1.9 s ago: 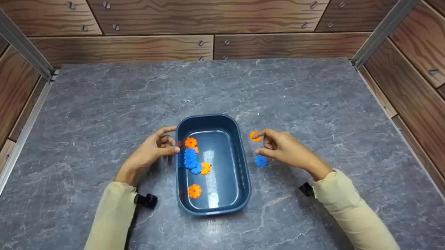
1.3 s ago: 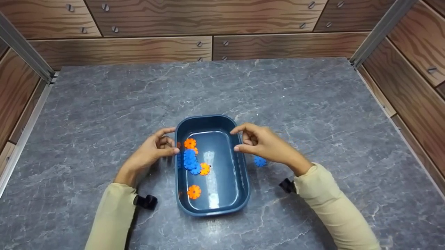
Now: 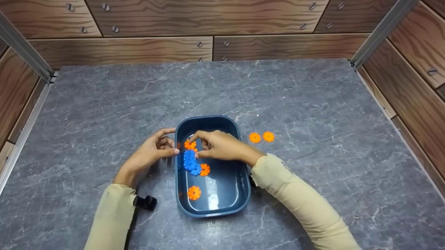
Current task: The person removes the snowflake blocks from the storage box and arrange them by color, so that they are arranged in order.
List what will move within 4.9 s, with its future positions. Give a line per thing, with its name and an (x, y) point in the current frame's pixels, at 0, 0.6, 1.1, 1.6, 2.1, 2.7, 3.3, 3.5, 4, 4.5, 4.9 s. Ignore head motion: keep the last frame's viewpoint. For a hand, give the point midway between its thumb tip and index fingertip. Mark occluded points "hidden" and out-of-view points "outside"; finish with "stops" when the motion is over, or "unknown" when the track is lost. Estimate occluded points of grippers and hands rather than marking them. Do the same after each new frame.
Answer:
blue snowflake block: (189, 156) (189, 156) (189, 156) (191, 158) (193, 157) (201, 149) (227, 142) (237, 145) (262, 149) (275, 156) (279, 157)
right hand: (200, 152) (199, 155) (199, 157) (199, 159) (201, 158) (209, 152) (233, 147) (244, 149) (268, 153) (280, 159) (284, 160)

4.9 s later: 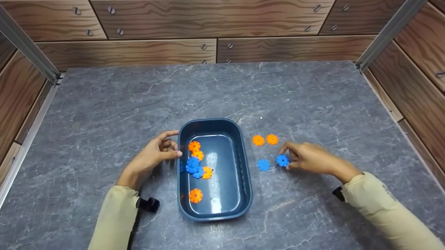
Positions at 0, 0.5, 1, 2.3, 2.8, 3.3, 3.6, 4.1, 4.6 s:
right hand: (288, 163) (288, 166) (286, 166) (283, 159) (270, 150) (250, 150) (236, 151) (215, 152) (203, 155)

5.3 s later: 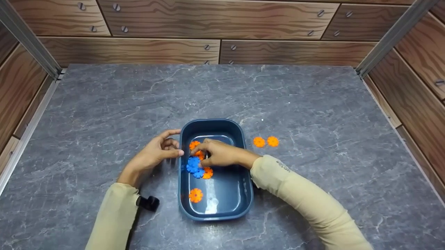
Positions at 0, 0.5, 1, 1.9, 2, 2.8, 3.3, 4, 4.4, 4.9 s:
blue snowflake block: (194, 162) (194, 162) (195, 163) (198, 159) (202, 156) (229, 150) (254, 150) (290, 157) (298, 163) (300, 166)
right hand: (202, 163) (202, 164) (203, 165) (206, 161) (209, 159) (236, 155) (259, 153) (294, 162) (302, 166) (303, 170)

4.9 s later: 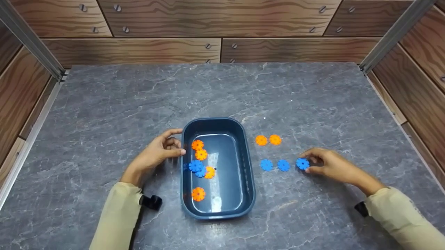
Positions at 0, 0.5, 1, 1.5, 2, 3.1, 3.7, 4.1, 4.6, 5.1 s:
right hand: (306, 168) (306, 167) (305, 167) (305, 168) (310, 158) (287, 150) (256, 157) (237, 156) (215, 155) (204, 161)

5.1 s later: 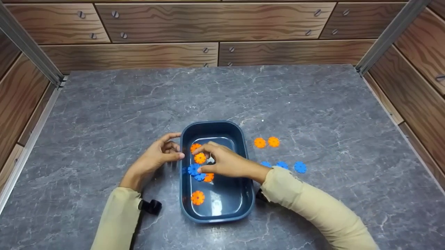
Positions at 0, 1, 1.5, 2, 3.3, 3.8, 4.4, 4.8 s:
blue snowflake block: (194, 169) (194, 169) (195, 169) (194, 169) (207, 155) (232, 143) (271, 134) (289, 139)
right hand: (203, 165) (201, 169) (201, 171) (201, 172) (214, 159) (237, 147) (277, 139) (293, 143)

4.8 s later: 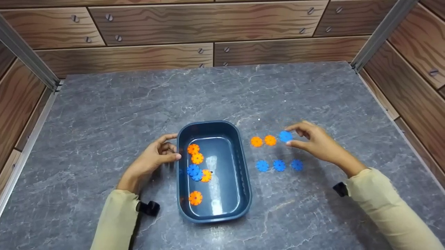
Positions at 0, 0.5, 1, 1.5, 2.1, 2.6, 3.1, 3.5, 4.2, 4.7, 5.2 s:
blue snowflake block: (285, 137) (306, 145) (317, 157) (316, 162) stops
right hand: (289, 141) (309, 149) (320, 160) (319, 165) (318, 165) (318, 159) (310, 151) (293, 149) (253, 150) (222, 153) (205, 159)

